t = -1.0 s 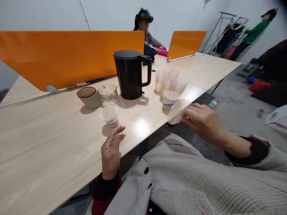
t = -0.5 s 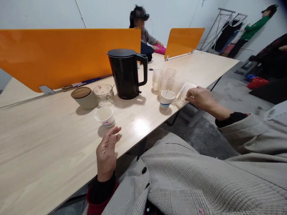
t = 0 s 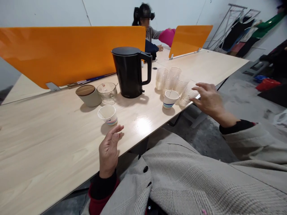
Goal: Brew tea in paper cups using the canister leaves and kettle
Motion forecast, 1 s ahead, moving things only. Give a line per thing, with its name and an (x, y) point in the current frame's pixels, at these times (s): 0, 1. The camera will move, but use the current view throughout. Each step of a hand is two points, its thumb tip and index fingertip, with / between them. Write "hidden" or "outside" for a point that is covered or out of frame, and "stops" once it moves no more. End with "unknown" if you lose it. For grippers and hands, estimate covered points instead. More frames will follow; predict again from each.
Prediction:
right hand: (191, 96)/(191, 91) (110, 127)/(103, 114)

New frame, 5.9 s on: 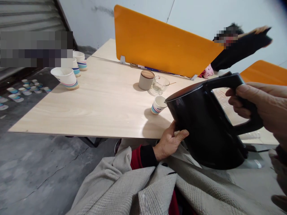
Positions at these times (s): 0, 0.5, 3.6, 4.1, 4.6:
black electric kettle: (205, 126) (203, 113) (193, 81) stops
left hand: (191, 129)/(186, 120) (191, 122)/(181, 108) unknown

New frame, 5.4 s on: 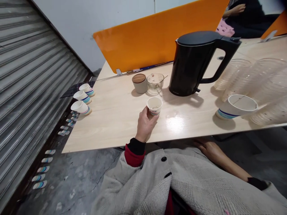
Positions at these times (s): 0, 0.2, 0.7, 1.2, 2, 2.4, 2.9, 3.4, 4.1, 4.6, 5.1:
long golden spoon: (161, 81) (161, 81) (161, 81) (161, 81) (161, 81) (161, 81) (161, 81) (161, 81) (161, 81) (161, 81) (161, 87)
left hand: (159, 115)/(155, 107) (159, 115)/(155, 108) (158, 116)/(156, 110) (147, 115)/(145, 106) (150, 118)/(146, 110) (151, 118)/(146, 110) stops
right hand: (195, 142)/(191, 141) (194, 142)/(190, 141) (193, 149)/(188, 145) (173, 114)/(173, 104) (167, 114)/(169, 105) (167, 115)/(169, 106) (167, 116)/(170, 105) (167, 116)/(170, 106) (167, 115)/(170, 106) (169, 111)/(171, 102) unknown

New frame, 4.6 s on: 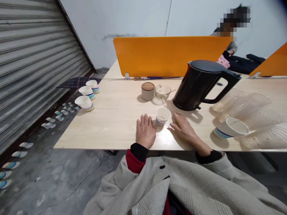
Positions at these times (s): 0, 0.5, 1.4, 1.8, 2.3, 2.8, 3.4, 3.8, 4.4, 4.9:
long golden spoon: (168, 93) (168, 98) (169, 113) (169, 112) (168, 118) (167, 119) (166, 119) (164, 119) (182, 97) (168, 92)
left hand: (154, 125)/(150, 116) (155, 126)/(150, 117) (155, 126)/(150, 117) (154, 126)/(150, 117) (156, 126)/(151, 117) (149, 126)/(150, 118) (145, 127)/(149, 118) (145, 128)/(148, 118) (144, 130)/(148, 118) (146, 126)/(150, 118)

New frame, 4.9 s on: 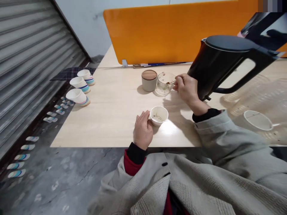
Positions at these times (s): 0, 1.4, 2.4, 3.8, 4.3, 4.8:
right hand: (176, 76)/(174, 81) (161, 124)/(164, 111) stops

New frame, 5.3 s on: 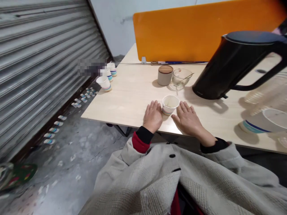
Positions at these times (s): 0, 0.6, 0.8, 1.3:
white striped paper cup: (170, 105) (170, 105) (170, 105) (155, 99)
left hand: (160, 111)/(160, 105) (168, 120)/(162, 100) (175, 116)/(166, 97) (162, 104)/(153, 96)

